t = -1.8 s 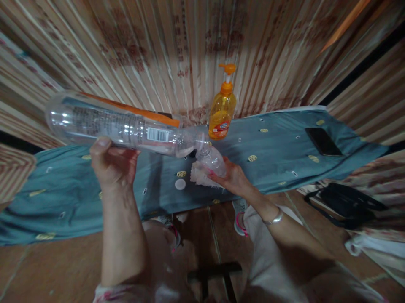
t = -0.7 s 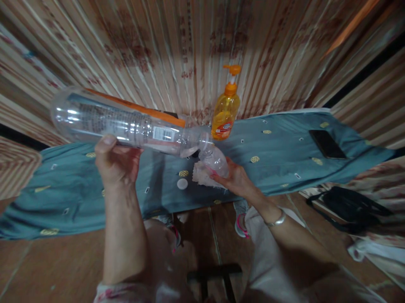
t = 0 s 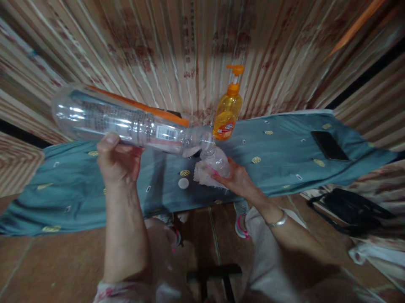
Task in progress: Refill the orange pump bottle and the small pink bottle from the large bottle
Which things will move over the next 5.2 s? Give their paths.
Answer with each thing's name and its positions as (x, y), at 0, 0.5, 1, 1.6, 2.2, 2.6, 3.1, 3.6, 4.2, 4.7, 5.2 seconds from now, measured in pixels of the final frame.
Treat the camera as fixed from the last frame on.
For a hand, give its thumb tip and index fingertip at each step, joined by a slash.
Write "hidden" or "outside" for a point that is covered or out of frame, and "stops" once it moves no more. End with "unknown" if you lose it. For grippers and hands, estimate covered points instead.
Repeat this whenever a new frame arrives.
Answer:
left hand: (118, 134)/(115, 116) (119, 134)/(112, 111) (118, 133)/(112, 116) (119, 134)/(113, 110) (119, 134)/(107, 101) (120, 134)/(106, 100) (122, 134)/(104, 96) (120, 135)/(106, 102) (120, 136)/(103, 108) (119, 135)/(103, 108) (118, 136)/(92, 102)

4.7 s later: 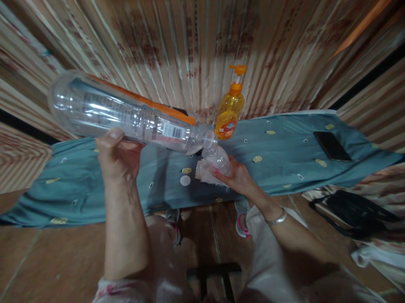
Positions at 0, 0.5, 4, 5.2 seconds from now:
large clear bottle with orange handle: (132, 116) (133, 115) (144, 112) (147, 104)
left hand: (126, 130)/(112, 104) (125, 130)/(102, 99) (130, 118)/(107, 101) (139, 107)/(99, 77)

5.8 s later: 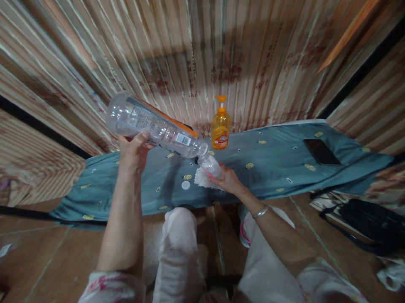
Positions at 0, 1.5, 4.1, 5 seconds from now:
large clear bottle with orange handle: (156, 127) hidden (162, 114) (170, 155)

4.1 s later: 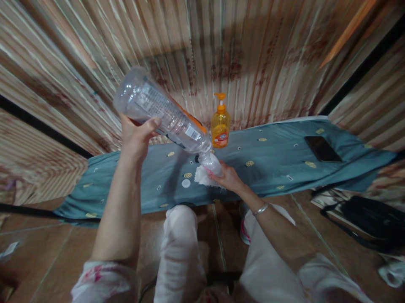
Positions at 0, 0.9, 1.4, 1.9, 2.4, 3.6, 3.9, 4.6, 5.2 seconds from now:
large clear bottle with orange handle: (162, 113) (171, 153) (162, 158) (156, 158) (158, 160) (155, 157) stops
small clear bottle with pink label: (212, 164) (212, 163) (214, 163) (215, 162) (215, 163) (216, 153) (209, 155) (198, 159) (210, 163)
white tissue: (204, 178) (204, 178) (204, 178) (204, 178) (204, 178) (204, 178) (204, 178) (216, 178) (218, 157)
left hand: (159, 121)/(125, 89) (151, 158)/(157, 158) (156, 169)/(166, 162) (158, 172)/(168, 166) (160, 175)/(169, 168) (226, 171)/(212, 152) (218, 168)/(206, 156) (210, 172)/(197, 162) (219, 175)/(208, 161)
right hand: (208, 176)/(211, 163) (209, 176)/(213, 162) (211, 177)/(214, 163) (211, 176)/(216, 164) (210, 176)/(215, 164) (209, 164)/(216, 158) unknown

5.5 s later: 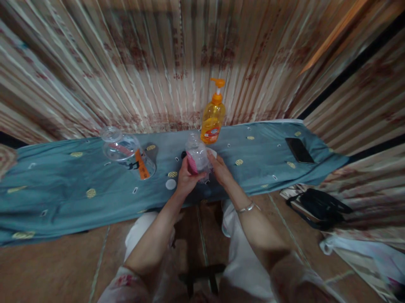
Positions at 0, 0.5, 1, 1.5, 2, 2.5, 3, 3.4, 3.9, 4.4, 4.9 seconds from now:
small clear bottle with pink label: (197, 158) (198, 161) (205, 162) (203, 167) (198, 162) (193, 161) (193, 164) (181, 163) (179, 164) (178, 164) (185, 166)
white tissue: (211, 155) (205, 154) (204, 150) (208, 151) (212, 156) (201, 157) (209, 161) (205, 170) (196, 186) stops
small black bottle cap: (184, 155) (184, 155) (184, 155) (184, 155) (184, 155) hidden hidden hidden hidden (187, 156) (163, 142)
left hand: (207, 173)/(194, 155) (210, 177)/(200, 158) (210, 178)/(204, 162) (205, 178)/(201, 166) (198, 169)/(190, 160) (205, 169)/(190, 158) (204, 175)/(191, 164) (192, 172)/(179, 164) (190, 173)/(177, 165) (189, 172)/(175, 165) (195, 175)/(182, 165)
right hand: (207, 149)/(198, 151) (202, 160)/(199, 143) (214, 141)/(204, 149) (214, 143)/(201, 147) (211, 148)/(203, 146) (205, 150)/(196, 145) (212, 148)/(206, 153) (204, 158)/(201, 159) (195, 163)/(193, 154) (174, 157)/(175, 150) (164, 129)/(174, 131)

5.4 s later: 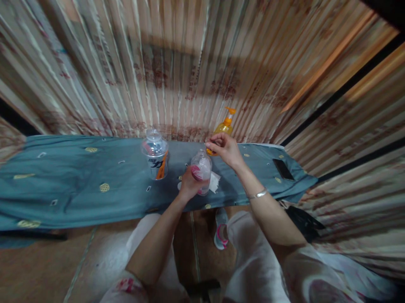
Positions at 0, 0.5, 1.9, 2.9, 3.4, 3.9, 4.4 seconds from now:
small clear bottle with pink label: (201, 170) (205, 170) (209, 176) stops
small black bottle cap: (208, 144) (216, 150) (215, 159) stops
left hand: (208, 180)/(198, 171) (209, 183)/(201, 173) (210, 190)/(205, 177) stops
right hand: (203, 142)/(210, 141) (209, 158)/(205, 152) (209, 167)/(214, 163) (208, 166)/(212, 162) (207, 166)/(211, 161) unknown

